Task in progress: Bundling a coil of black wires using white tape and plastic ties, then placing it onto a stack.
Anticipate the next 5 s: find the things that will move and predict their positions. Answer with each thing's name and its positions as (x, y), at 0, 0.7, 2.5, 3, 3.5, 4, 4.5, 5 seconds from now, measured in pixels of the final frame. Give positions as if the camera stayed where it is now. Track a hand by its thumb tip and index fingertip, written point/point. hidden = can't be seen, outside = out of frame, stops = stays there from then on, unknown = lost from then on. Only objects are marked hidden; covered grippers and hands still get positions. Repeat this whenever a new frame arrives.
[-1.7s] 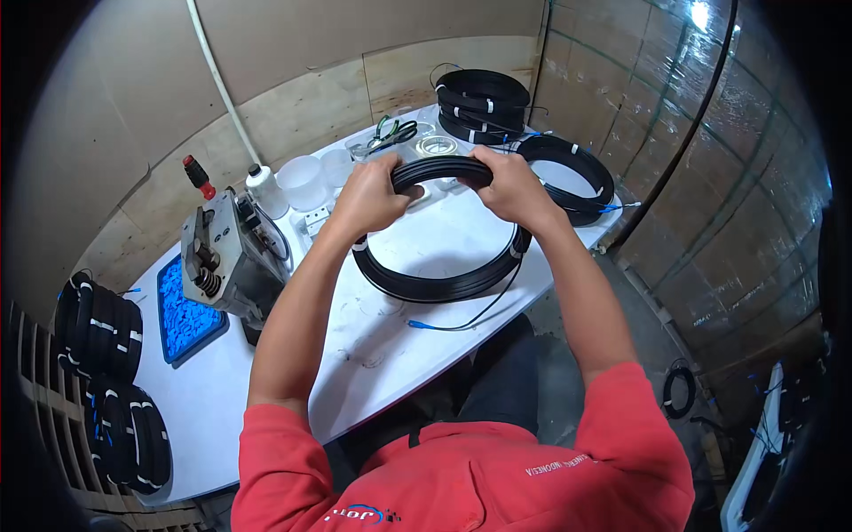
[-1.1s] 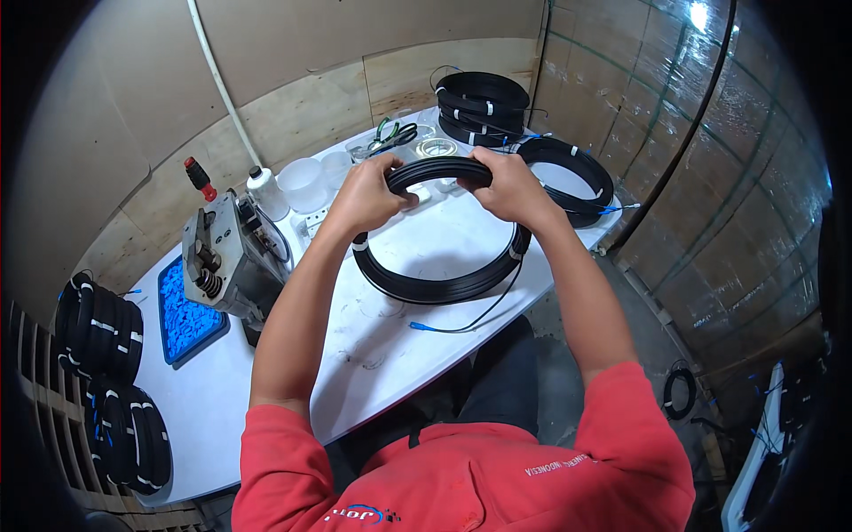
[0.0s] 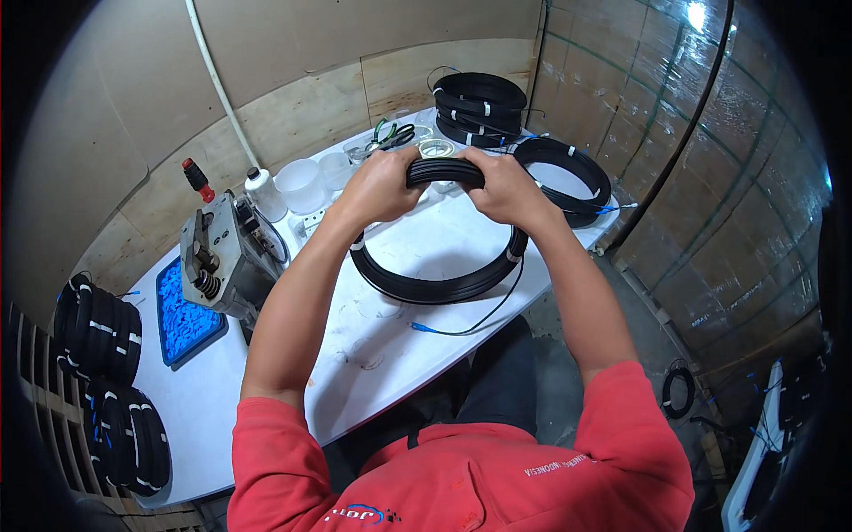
left hand: (421, 183)/(413, 173) (429, 186)/(418, 176) (430, 189)/(421, 178) (434, 186)/(424, 178) (435, 188)/(421, 181) (433, 197)/(419, 191) (422, 216)/(414, 203) (427, 215)/(430, 183)
right hand: (468, 185)/(462, 168) (464, 182)/(472, 170) (464, 188)/(464, 174) (474, 184)/(474, 170) (471, 188)/(472, 179) (477, 198)/(474, 183) (463, 157)/(460, 152) (446, 162)/(444, 155)

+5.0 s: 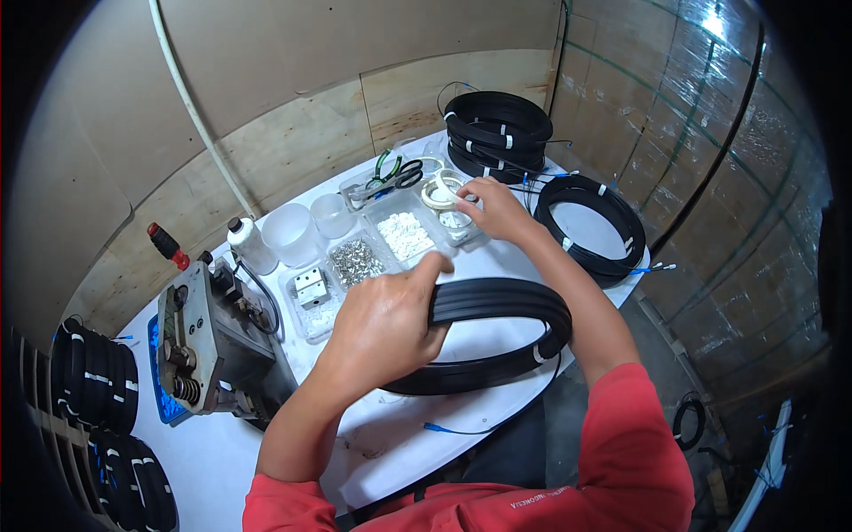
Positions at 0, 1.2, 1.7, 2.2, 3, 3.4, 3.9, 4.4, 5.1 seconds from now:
white tape roll: (445, 194) (472, 191) (465, 187) (467, 189) (467, 189) (465, 187) (464, 189) (455, 209) (446, 214)
left hand: (434, 312)/(438, 272) (447, 303)/(440, 223) (443, 300)/(433, 213) (445, 301)/(442, 219) (446, 301)/(444, 215) (446, 298)/(449, 224) (445, 297)/(442, 218) (455, 296)/(443, 234) (438, 239)/(421, 234)
right hand: (458, 210)/(455, 201) (472, 242)/(473, 217) (464, 237)/(464, 212) (466, 238)/(466, 213) (466, 235)/(465, 214) (464, 235)/(464, 216) (465, 230)/(464, 211) (466, 228)/(462, 210) (463, 246)/(455, 225)

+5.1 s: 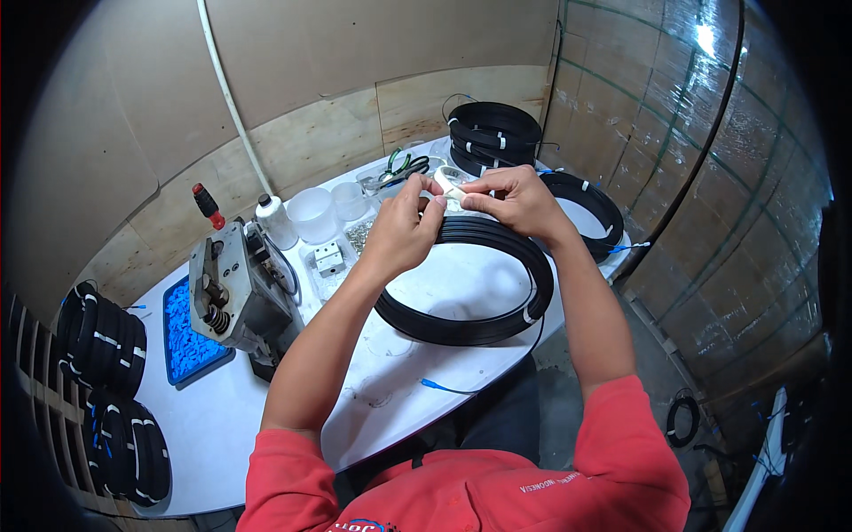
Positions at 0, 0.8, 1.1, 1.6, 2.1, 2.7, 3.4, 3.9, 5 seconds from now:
white tape roll: (453, 182) (455, 181) (454, 181) (452, 181) (462, 183) (496, 192) (496, 215) (476, 272) (452, 274)
left hand: (446, 200)/(433, 198) (440, 194)/(432, 198) (438, 195)/(431, 198) (444, 195)/(433, 202) (440, 192)/(430, 196) (448, 234)/(447, 210) (446, 239)/(464, 214) (441, 236)/(453, 212) (433, 237)/(437, 221)
right hand: (465, 206)/(459, 193) (455, 203)/(452, 192) (459, 198)/(455, 187) (461, 196)/(456, 185) (494, 185)/(481, 169) (485, 160)/(488, 167) (486, 187)/(498, 189) (474, 249)/(478, 235) (453, 248)/(447, 249)

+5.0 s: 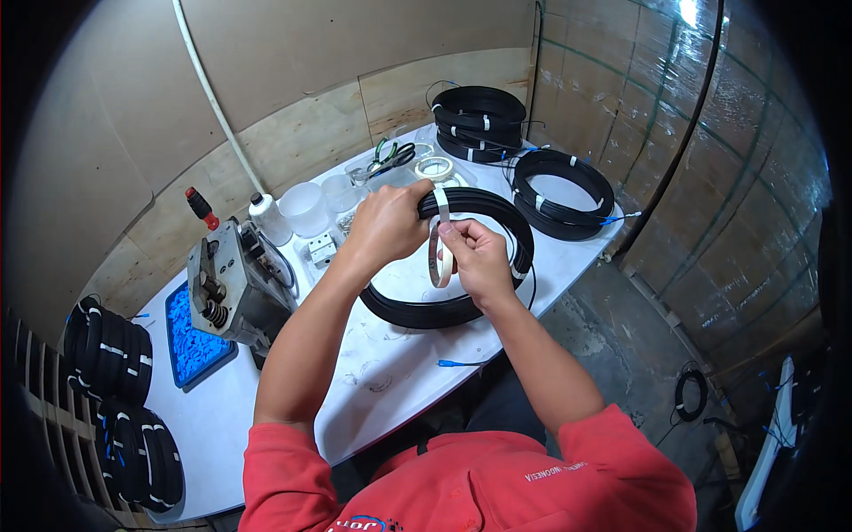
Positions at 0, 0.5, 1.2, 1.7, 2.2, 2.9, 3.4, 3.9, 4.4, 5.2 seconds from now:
white tape roll: (441, 253) (441, 248) (444, 243) (435, 167) (442, 173) (452, 257) (463, 272) (459, 281) (462, 277) (462, 265)
left hand: (419, 217)/(422, 202) (443, 226)/(422, 212) (433, 226)/(423, 210) (433, 224)/(418, 213) (426, 222)/(417, 210) (436, 226)/(423, 210) (432, 223)/(420, 209) (435, 223)/(423, 209) (434, 226)/(422, 211) (442, 224)/(427, 212)
right hand: (439, 228)/(434, 229) (443, 231)/(436, 221) (436, 188)/(431, 198) (431, 162)/(437, 151) (450, 216)/(461, 181) (444, 235)/(453, 238) (459, 227)/(449, 234) (458, 234)/(448, 244) (455, 223)/(448, 244) (456, 241)/(460, 244)

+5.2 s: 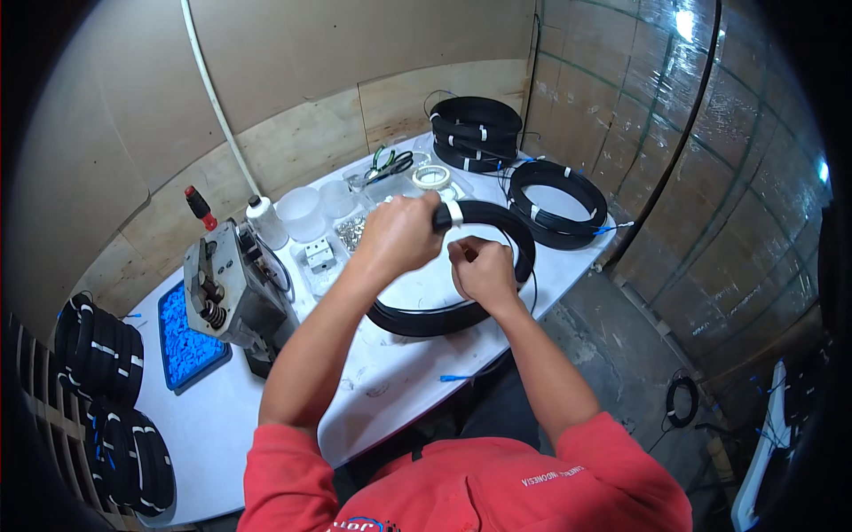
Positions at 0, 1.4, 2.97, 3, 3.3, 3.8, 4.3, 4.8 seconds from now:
white tape roll: (459, 273) (497, 200) (441, 179) stops
left hand: (442, 231)/(427, 220) (453, 233)/(408, 225) (421, 232)/(409, 223) (424, 231)/(412, 222) (421, 236)/(408, 225) (428, 218)/(410, 215) (425, 226)/(405, 223) (424, 231)/(401, 208)
right hand: (455, 248)/(459, 252) (510, 221)/(521, 157) (466, 231)/(455, 207) (468, 230)/(458, 207) (471, 242)/(468, 225) (492, 225)/(490, 212) (488, 229)/(485, 218) (494, 227)/(494, 218)

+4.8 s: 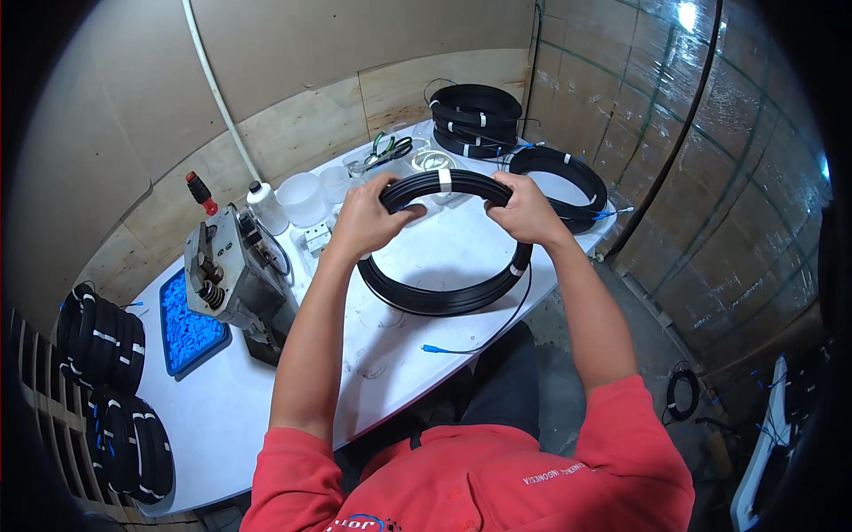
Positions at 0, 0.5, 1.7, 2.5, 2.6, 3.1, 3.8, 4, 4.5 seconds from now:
black wire coil: (443, 242) (447, 162) (433, 204) (423, 230) (423, 231) (425, 230) stops
left hand: (421, 212)/(399, 190) (459, 293)/(451, 298) (377, 183)/(368, 186) (401, 204)/(385, 189) (400, 203)/(385, 190) (392, 203)/(390, 186) (404, 202)/(392, 193) (406, 199)/(391, 193) (405, 210)/(388, 197)
right hand: (491, 208)/(491, 200) (511, 175)/(517, 171) (503, 193)/(525, 176) (458, 186)/(462, 184) (459, 189)/(464, 187) (459, 195)/(464, 193) (471, 199)/(473, 198) (470, 200)/(471, 194) (455, 196)/(459, 171)

